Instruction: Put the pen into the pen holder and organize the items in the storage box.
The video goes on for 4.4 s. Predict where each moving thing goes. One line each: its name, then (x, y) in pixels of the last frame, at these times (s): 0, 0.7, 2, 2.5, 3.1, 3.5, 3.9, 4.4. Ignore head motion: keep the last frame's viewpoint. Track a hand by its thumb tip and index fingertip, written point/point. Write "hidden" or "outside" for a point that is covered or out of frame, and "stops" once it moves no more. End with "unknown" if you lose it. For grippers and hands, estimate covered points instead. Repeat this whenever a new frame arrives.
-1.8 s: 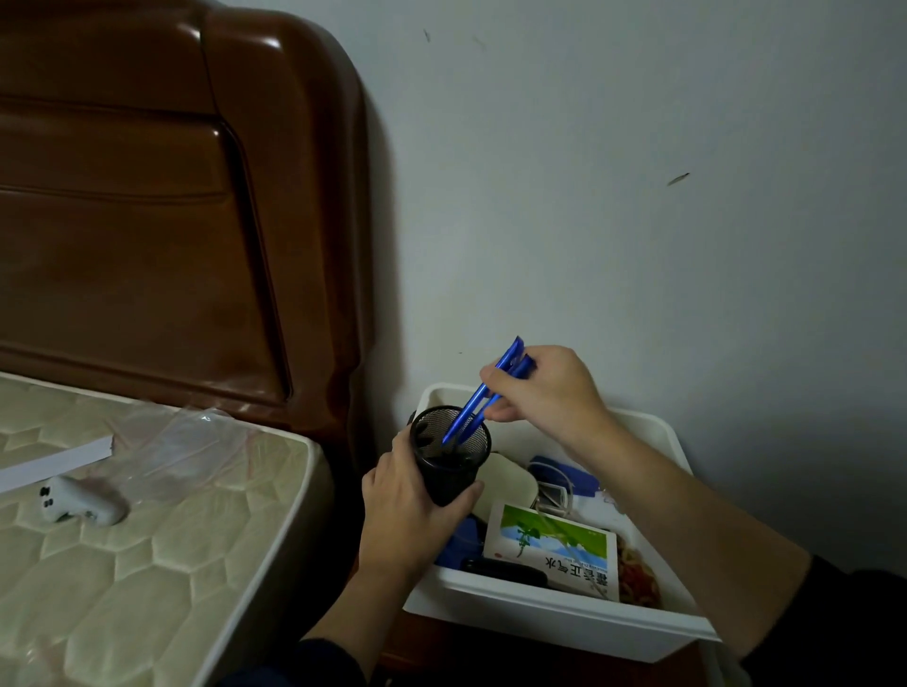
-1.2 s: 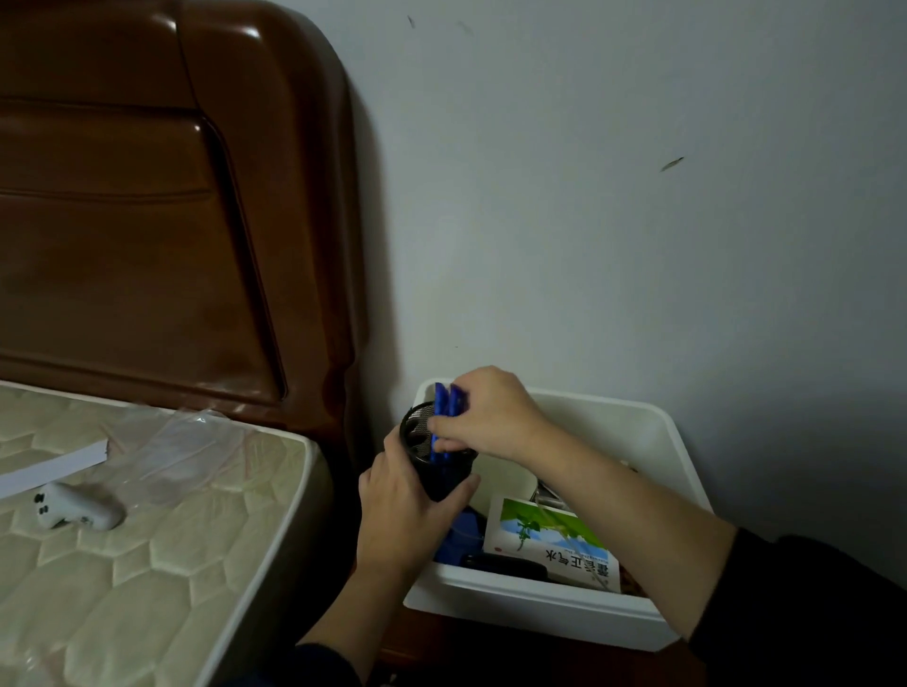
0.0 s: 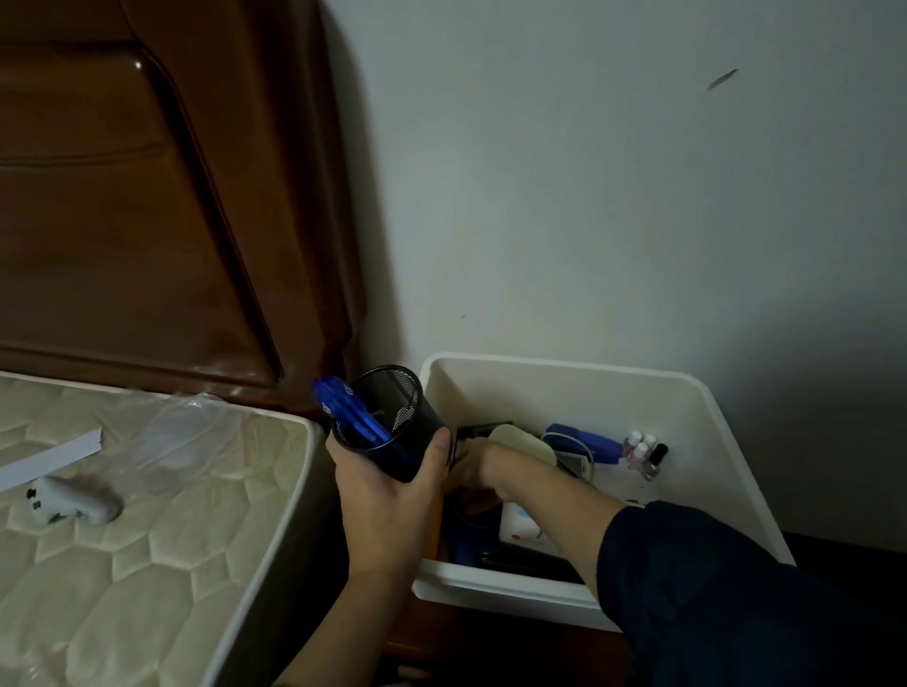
blue pens: (354, 412) (359, 410) (378, 397) (411, 395) (453, 383) (450, 384) (454, 396) (451, 402)
black mesh pen holder: (393, 424) (395, 422) (404, 419) (425, 425) (456, 423) (453, 420) (459, 418) (465, 424)
left hand: (445, 437)/(373, 404) (450, 441)/(372, 407) (457, 441)/(382, 403) (469, 453)/(396, 393) (427, 465)/(393, 406) (431, 470)/(400, 413) (430, 474)/(403, 417) (434, 478)/(424, 421)
right hand: (437, 489)/(440, 481) (457, 501)/(469, 497) (479, 412)/(459, 404) (406, 451)/(404, 365) (438, 427)/(463, 384) (431, 414)/(461, 359) (433, 427)/(471, 374) (491, 437)/(481, 402)

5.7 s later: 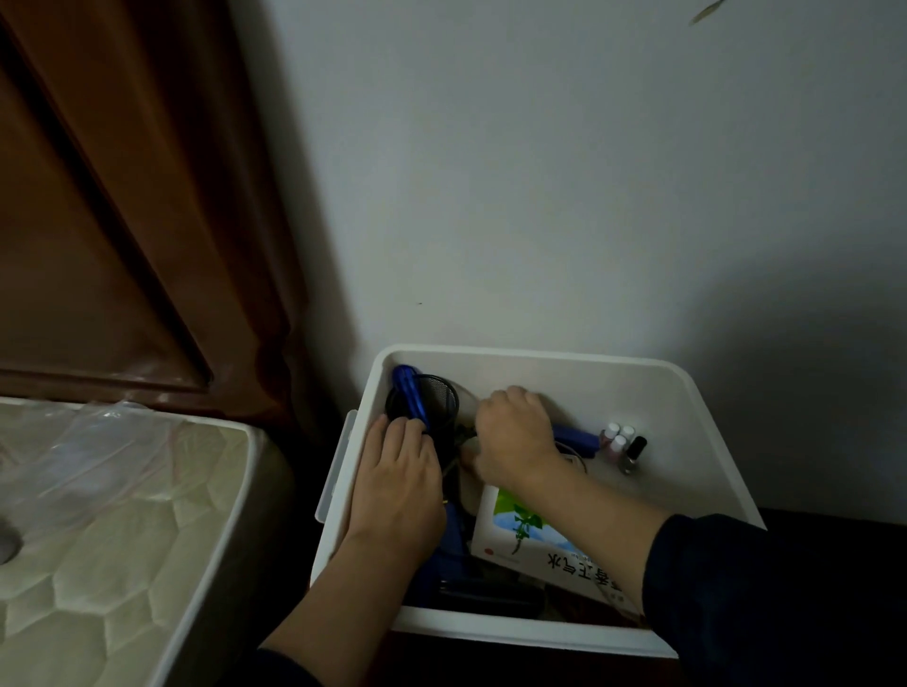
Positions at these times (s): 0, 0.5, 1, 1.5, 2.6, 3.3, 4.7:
black mesh pen holder: (428, 411) (429, 407) (432, 416) (427, 430) stops
cream rounded case: (473, 475) (487, 472) (500, 469) (513, 467) stops
left hand: (427, 483)/(421, 434) (428, 469)/(428, 422) (432, 497)/(438, 434) (368, 462)/(346, 435) (368, 459)/(353, 449) (364, 457)/(354, 448) (389, 474)/(395, 448)
right hand: (466, 444)/(486, 417) (443, 486)/(450, 441) (455, 486)/(470, 462) (430, 499)/(447, 495) (417, 518)/(422, 497) (409, 486)/(453, 504) (458, 589)/(443, 560)

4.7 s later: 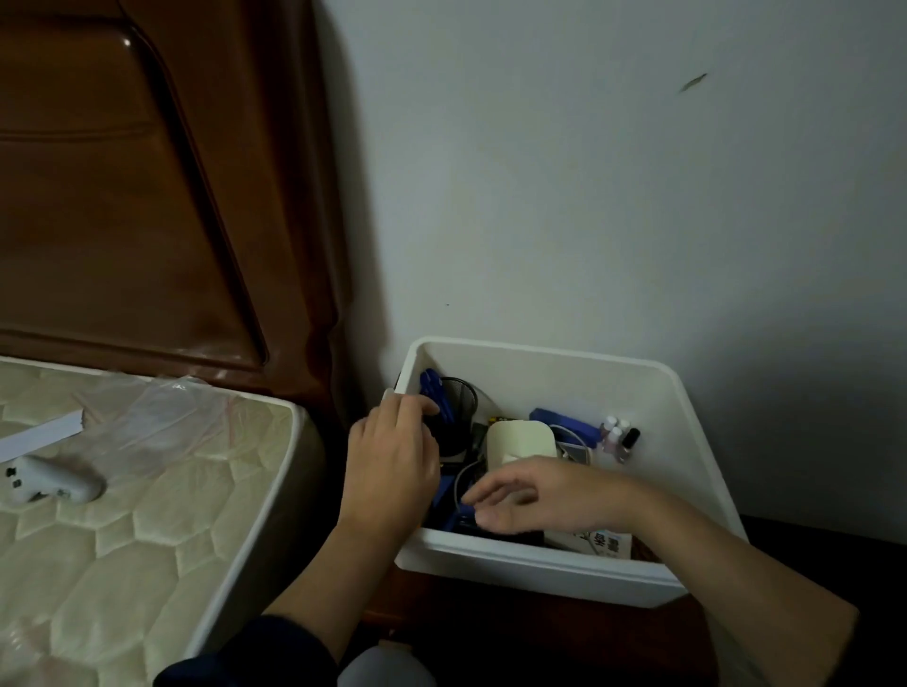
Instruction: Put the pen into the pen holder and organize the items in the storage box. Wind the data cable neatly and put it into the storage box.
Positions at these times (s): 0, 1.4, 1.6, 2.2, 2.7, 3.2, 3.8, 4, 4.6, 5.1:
green and white medicine box: (581, 535) (581, 535) (581, 535) (581, 535) (581, 535) (564, 472) (572, 472) (551, 470) (488, 473) (506, 498)
black zippered case: (507, 535) (599, 489) (590, 492) (551, 515) stops
white data cable: (567, 439) (567, 439) (567, 439) (567, 439) (554, 436) (559, 423) (656, 399) (711, 372) (774, 331) (898, 327)
left hand: (424, 432)/(429, 412) (498, 484)/(482, 464) (489, 483)/(463, 454) (498, 463)/(483, 472) (503, 468)/(497, 462) (515, 458)/(479, 417) (509, 469)/(514, 446) (480, 473)/(500, 451) (620, 462)/(619, 481) (690, 419)/(691, 486)
right hand: (478, 514)/(464, 501) (593, 406)/(584, 413) (569, 420)/(568, 424) (557, 468)/(597, 440) (529, 440)/(562, 466) (561, 431)/(575, 453) (655, 391)/(653, 423) (726, 335)/(704, 371) (891, 225)/(827, 252) outside/(905, 286)

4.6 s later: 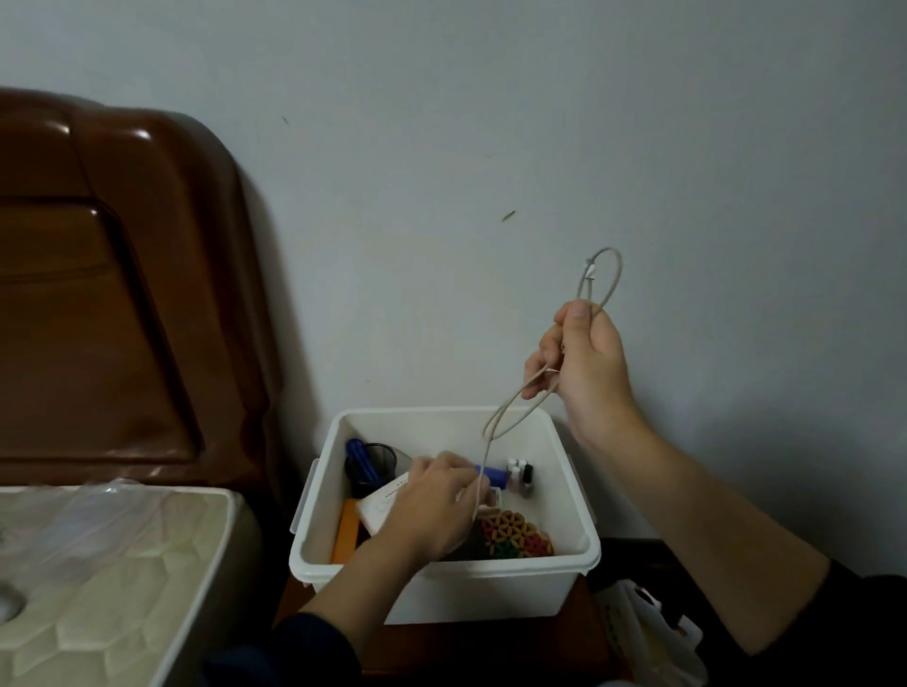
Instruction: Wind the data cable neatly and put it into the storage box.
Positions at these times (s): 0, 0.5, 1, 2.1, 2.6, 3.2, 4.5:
green and white medicine box: (388, 503) (398, 515) (409, 530) stops
white data cable: (556, 371) (589, 361) (516, 598) (519, 479) (522, 508) (533, 508) (546, 518)
left hand: (485, 478)/(491, 495) (474, 425)/(469, 460) (478, 554)/(508, 566) (456, 534)/(468, 493) (438, 514)/(464, 510) (447, 522)/(488, 551) (520, 539)/(548, 574)
right hand: (576, 306)/(553, 323) (635, 319)/(604, 337) (523, 553)/(495, 554) (585, 512)/(560, 504) (541, 593)/(523, 546) (560, 522)/(529, 616) (550, 484)/(535, 506)

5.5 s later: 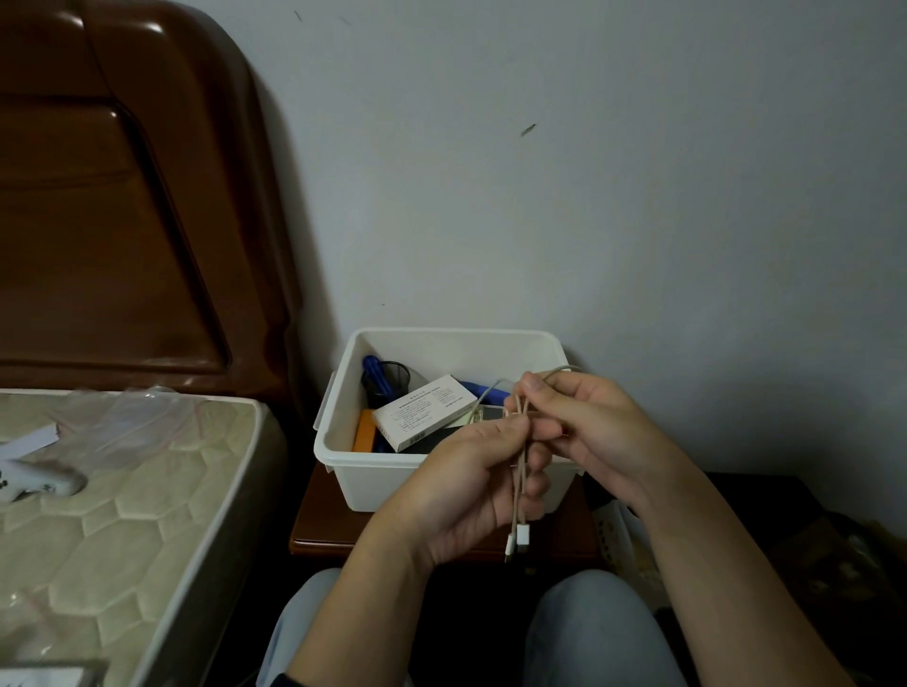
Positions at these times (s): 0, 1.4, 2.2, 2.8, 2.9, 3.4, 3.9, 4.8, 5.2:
white data cable: (522, 418) (572, 431) (584, 393) (578, 388) (575, 388) (576, 388) (565, 397) (573, 399) (576, 388)
left hand: (534, 420)/(564, 439) (567, 396)/(522, 430) (589, 442)/(584, 436) (556, 444)/(516, 458) (564, 434)/(516, 459) (541, 457)/(530, 445) (582, 459)/(556, 476) (534, 439)/(549, 469) (564, 409)/(562, 453)
right hand: (522, 379)/(509, 405) (526, 428)/(519, 379) (633, 322)/(593, 363) (632, 329)/(600, 364) (628, 329)/(597, 363) (633, 324)/(600, 362) (609, 305)/(574, 344) (617, 330)/(603, 353) (626, 345)/(573, 372)

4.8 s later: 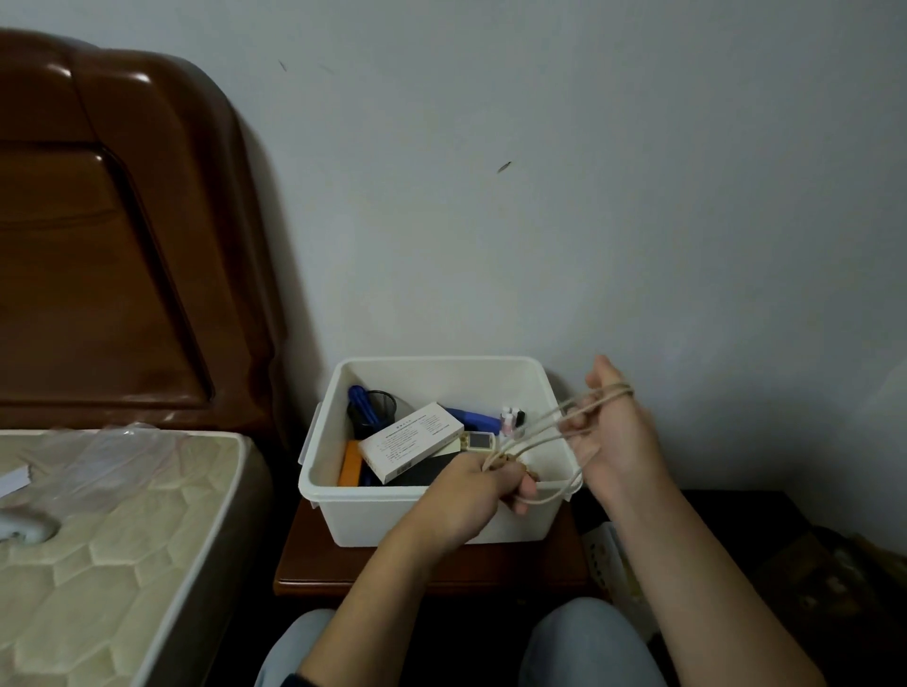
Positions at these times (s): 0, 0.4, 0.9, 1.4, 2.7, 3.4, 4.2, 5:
white data cable: (554, 428) (556, 417) (560, 422) (570, 430) (529, 423) (497, 448) (455, 408) (440, 388)
left hand: (518, 469)/(533, 499) (544, 440)/(544, 483) (551, 468)/(564, 456) (517, 418)/(519, 474) (517, 467)/(531, 492) (497, 469)/(480, 483) (442, 354)/(453, 394) (429, 345)/(447, 366)
right hand: (594, 359)/(581, 381) (603, 373)/(554, 400) (605, 377)/(561, 413) (623, 360)/(578, 391) (525, 386)/(527, 378) (484, 463)/(469, 436) (488, 365)/(470, 399) (436, 401)/(429, 426)

